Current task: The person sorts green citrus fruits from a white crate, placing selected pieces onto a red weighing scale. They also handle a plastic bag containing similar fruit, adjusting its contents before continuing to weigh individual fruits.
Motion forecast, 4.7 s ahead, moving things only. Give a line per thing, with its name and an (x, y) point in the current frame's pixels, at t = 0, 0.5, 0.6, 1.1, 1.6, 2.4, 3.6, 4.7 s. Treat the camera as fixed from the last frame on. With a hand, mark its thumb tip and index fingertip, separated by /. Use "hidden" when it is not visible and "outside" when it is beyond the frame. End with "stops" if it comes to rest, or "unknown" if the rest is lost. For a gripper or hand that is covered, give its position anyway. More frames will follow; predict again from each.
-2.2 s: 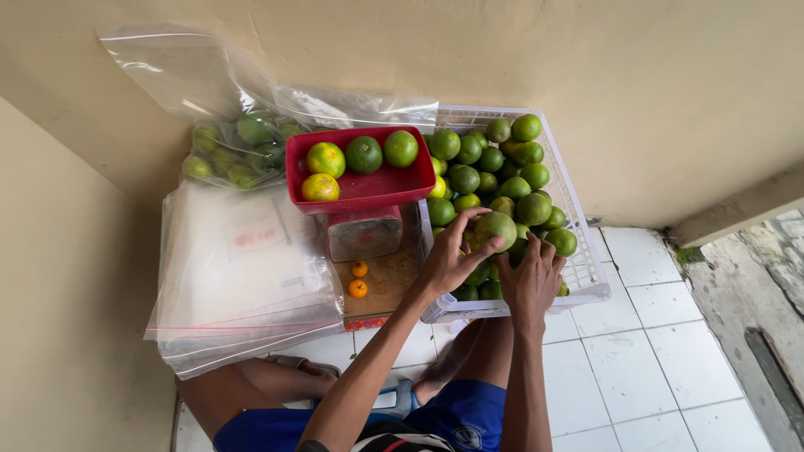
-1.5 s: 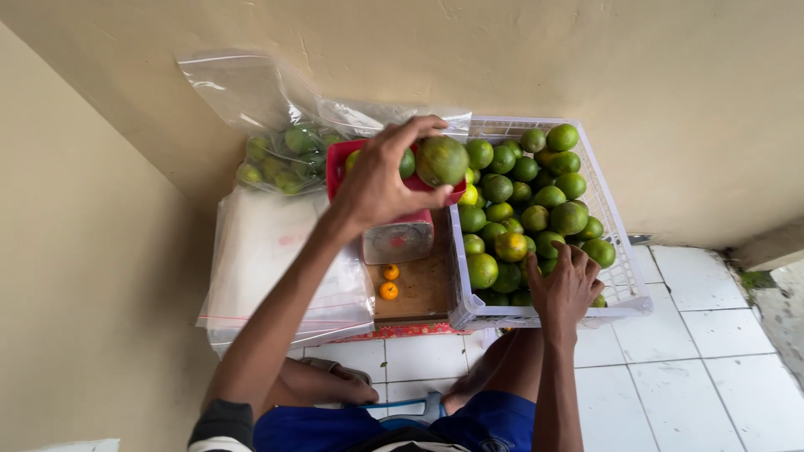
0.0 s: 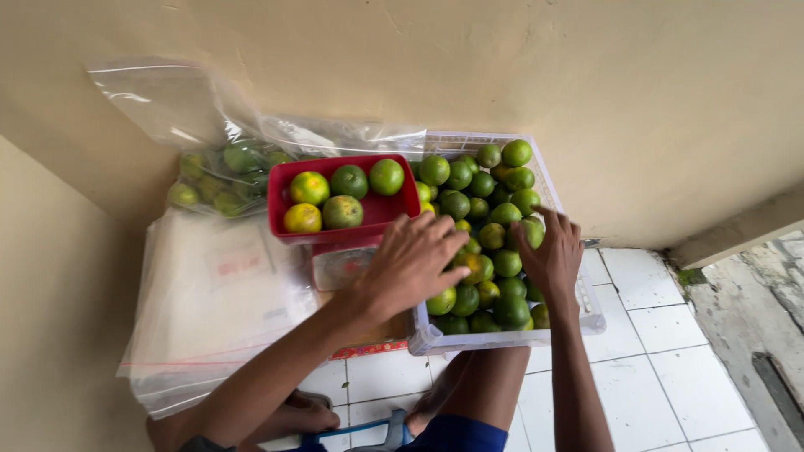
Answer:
bright green citrus: (516, 153) (514, 151) (512, 152) (526, 163) (516, 274) (505, 278) stops
large yellow-green citrus: hidden hidden hidden (509, 162) (509, 162) (505, 169) (491, 215) (463, 236)
dark green citrus: hidden hidden hidden hidden hidden hidden (506, 184) (487, 185)
left hand: (461, 266)/(458, 238) (486, 210)/(481, 195) (485, 212)/(479, 199) (471, 191)/(478, 167) (492, 176)/(501, 149) (470, 241)/(495, 209) (482, 204)/(484, 208) (488, 250)/(455, 218)
right hand: (512, 225)/(533, 210) (506, 167)/(521, 142) (504, 169)/(518, 143) (519, 177)/(530, 151) (520, 296)/(512, 262) (500, 171)/(515, 158) (512, 205)/(496, 204) (476, 195)/(489, 174)

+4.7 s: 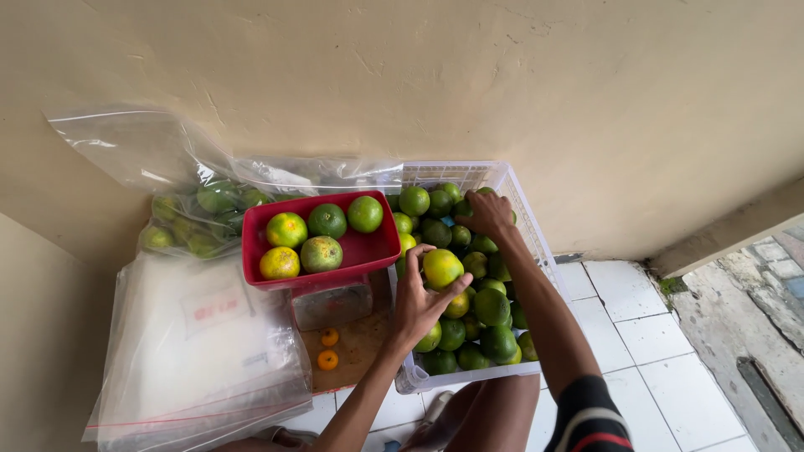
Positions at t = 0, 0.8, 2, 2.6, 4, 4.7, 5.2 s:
large yellow-green citrus: (441, 269) (446, 293) (440, 279) (441, 275) (450, 296) (453, 292) (448, 287)
dark green citrus: (466, 208) (513, 312) (499, 307) (490, 298) (489, 305) (511, 306) (510, 302)
left hand: (467, 281)/(433, 247) (433, 271)/(450, 272) (433, 275)/(445, 264) (455, 290)/(437, 254) (469, 311)/(439, 263) (473, 315)/(454, 256) (467, 312)/(439, 265)
right hand: (455, 219)/(468, 197) (543, 301)/(500, 294) (501, 306)/(513, 295) (471, 298)/(512, 295) (475, 313)/(510, 304) (518, 304)/(519, 297) (510, 297)/(520, 296)

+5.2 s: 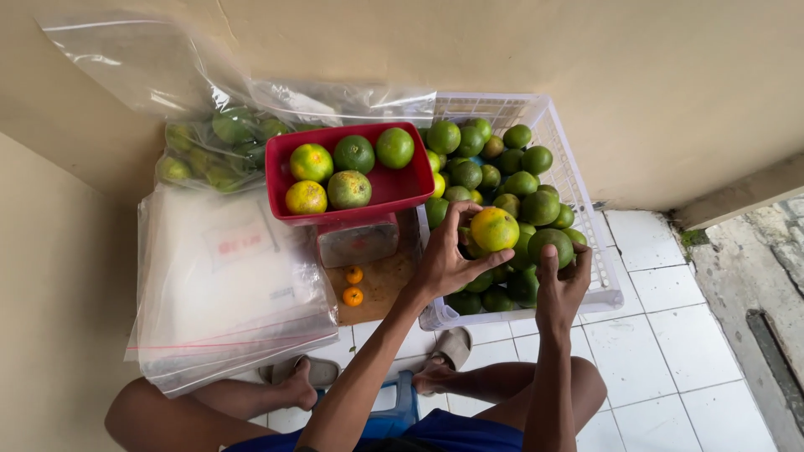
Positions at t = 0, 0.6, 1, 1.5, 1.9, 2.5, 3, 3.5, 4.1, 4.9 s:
large yellow-green citrus: (494, 230) (493, 231) (480, 224) (493, 224) (489, 233) (489, 229) (481, 220) (482, 230) (478, 216) (490, 228)
left hand: (509, 257)/(479, 207) (500, 248)/(488, 206) (465, 220)/(481, 199) (499, 251)/(480, 202) (502, 260)/(497, 207) (503, 254)/(491, 198) (473, 227)/(478, 199) (461, 223)/(479, 211) (471, 220)/(475, 192) (501, 253)/(486, 199)
right hand: (552, 243)/(561, 242) (511, 253)/(558, 237) (564, 249)/(554, 229) (568, 251)/(546, 245) (541, 247)/(565, 237) (518, 258)/(566, 255) (518, 256)/(559, 235) (581, 257)/(543, 254) (586, 259)/(554, 246) (523, 252)/(564, 234)

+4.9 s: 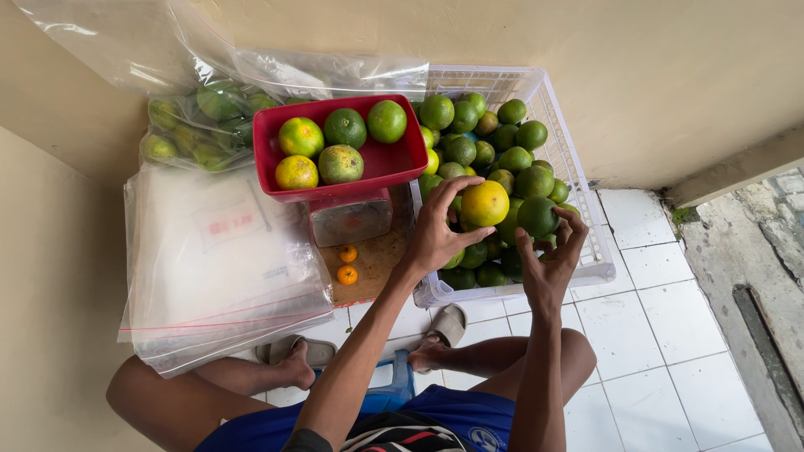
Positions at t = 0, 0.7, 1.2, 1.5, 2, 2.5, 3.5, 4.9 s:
large yellow-green citrus: (484, 203) (475, 190) (483, 201) (483, 201) (489, 208) (483, 207) (501, 219) (399, 148)
dark green citrus: (538, 216) (540, 221) (542, 221) (555, 231) (582, 229) (583, 247) (559, 250) hidden
left hand: (494, 228)/(479, 174) (479, 204)/(466, 167) (496, 229)/(479, 174) (496, 230)/(479, 168) (500, 235)/(487, 179) (473, 200)/(487, 208) (509, 242)/(492, 192) (420, 168)/(379, 130)
right hand: (517, 227)/(557, 208) (557, 230)/(566, 207) (524, 231)/(564, 213) (572, 241)/(573, 206) (625, 218)/(588, 211) (559, 267)/(584, 230) (542, 249)/(560, 235) (530, 248)/(540, 247)

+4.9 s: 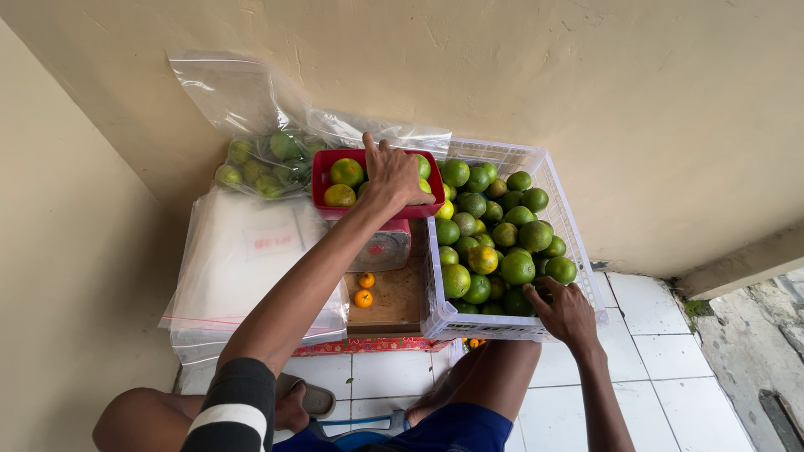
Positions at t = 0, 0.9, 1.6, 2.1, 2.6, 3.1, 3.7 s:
left hand: (435, 205)/(405, 174) (246, 208)/(205, 193) (233, 353)/(214, 323) (228, 347)/(235, 321) (216, 343)/(217, 317) (198, 348)/(223, 333) (244, 363)/(234, 336)
right hand: (526, 285)/(536, 289) (534, 289)/(539, 292) (533, 286)/(537, 289) (505, 260)/(515, 255) (401, 215)/(413, 207) (403, 223)/(409, 212) (402, 242)/(396, 217)

